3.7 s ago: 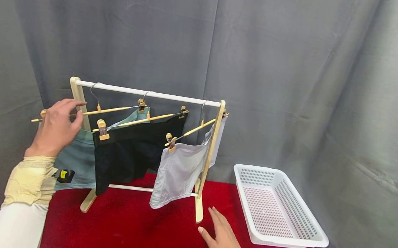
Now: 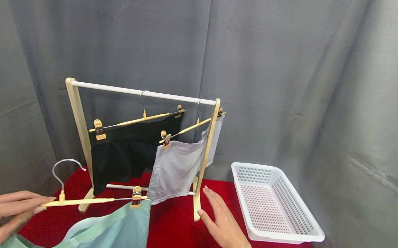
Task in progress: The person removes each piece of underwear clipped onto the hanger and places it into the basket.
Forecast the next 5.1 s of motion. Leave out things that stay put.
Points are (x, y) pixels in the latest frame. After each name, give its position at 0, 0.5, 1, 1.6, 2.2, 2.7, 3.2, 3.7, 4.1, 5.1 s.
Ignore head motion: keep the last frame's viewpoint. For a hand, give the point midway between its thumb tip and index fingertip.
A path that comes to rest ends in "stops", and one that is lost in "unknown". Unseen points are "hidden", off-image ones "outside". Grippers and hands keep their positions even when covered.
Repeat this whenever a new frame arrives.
teal underwear: (106, 234) (125, 239) (126, 239) (135, 235) (140, 234) (143, 232) (144, 231) (144, 227) (139, 231) (147, 234)
wooden clip hanger: (62, 203) (108, 205) (126, 195) (133, 191) (143, 188) (148, 187) (150, 185) (152, 183) (154, 183) (171, 181)
left hand: (59, 200) (100, 209) (118, 198) (133, 193) (144, 192) (149, 191) (151, 189) (153, 188) (154, 185) (169, 185)
right hand: (202, 196) (198, 193) (192, 190) (193, 184) (198, 178) (199, 179) (201, 177) (203, 175) (204, 172) (191, 171)

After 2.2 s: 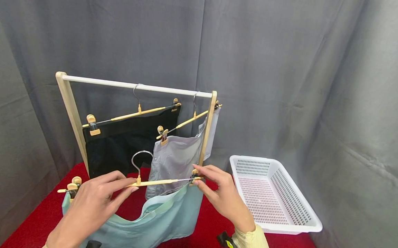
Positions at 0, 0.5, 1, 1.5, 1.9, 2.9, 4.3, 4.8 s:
teal underwear: (137, 229) (139, 228) (141, 227) (141, 223) (136, 226) (145, 229) (148, 231) (148, 231)
wooden clip hanger: (139, 184) (144, 183) (146, 181) (148, 179) (150, 178) (167, 176) (172, 180) (173, 180)
left hand: (140, 187) (145, 186) (148, 184) (149, 183) (151, 181) (166, 180) (171, 185) (172, 186)
right hand: (195, 173) (196, 174) (198, 172) (200, 170) (201, 166) (187, 165) (174, 180) (174, 180)

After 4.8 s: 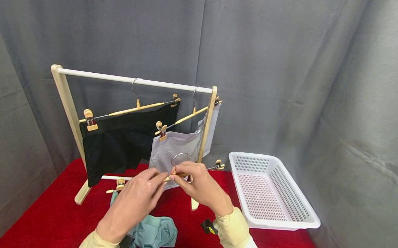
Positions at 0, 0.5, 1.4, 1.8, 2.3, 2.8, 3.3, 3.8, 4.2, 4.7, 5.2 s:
teal underwear: (147, 229) (136, 224) (139, 220) (139, 221) (139, 221) (150, 225) stops
wooden clip hanger: (172, 177) (176, 176) (183, 172) (183, 172) (183, 173) (184, 171) (185, 170) (185, 170) (182, 170) (179, 169) (170, 164)
left hand: (171, 183) (149, 175) (143, 179) (145, 178) (145, 179) (146, 177) (147, 176) (166, 177) (181, 177) (176, 175) (167, 170)
right hand: (173, 177) (176, 176) (183, 171) (183, 171) (183, 171) (184, 170) (186, 169) (185, 169) (181, 170) (181, 166) unknown

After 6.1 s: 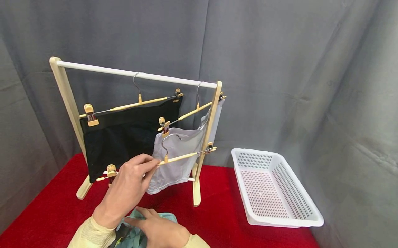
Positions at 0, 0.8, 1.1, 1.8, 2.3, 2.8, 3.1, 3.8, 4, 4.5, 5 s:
teal underwear: (138, 231) (137, 231) (137, 231) (138, 228) (149, 217) (180, 200) (202, 189) (251, 171) (261, 174) (273, 178) (273, 185)
right hand: (137, 233) (141, 236) (145, 232) (150, 224) (163, 208) (195, 191) (215, 182) (262, 166) (271, 168) (281, 171) (277, 175)

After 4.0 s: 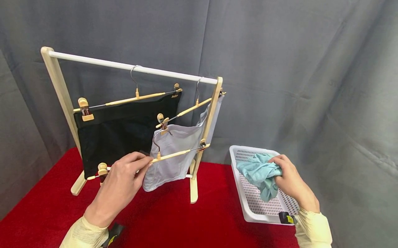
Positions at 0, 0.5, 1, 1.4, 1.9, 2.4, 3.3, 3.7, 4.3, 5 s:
teal underwear: (260, 173) (272, 177) (270, 183) (263, 193) (260, 199) stops
wooden clip hanger: (159, 158) (159, 160) (158, 160) (157, 161) (156, 161) (155, 161) (131, 151) (72, 120) (46, 98) (76, 86)
left hand: (156, 164) (156, 165) (155, 167) (154, 166) (153, 167) (153, 167) (128, 159) (68, 127) (43, 102) (75, 92)
right hand: (269, 167) (279, 170) (274, 173) (267, 181) (262, 190) (264, 188) (253, 178) (240, 149) (220, 86) (213, 85)

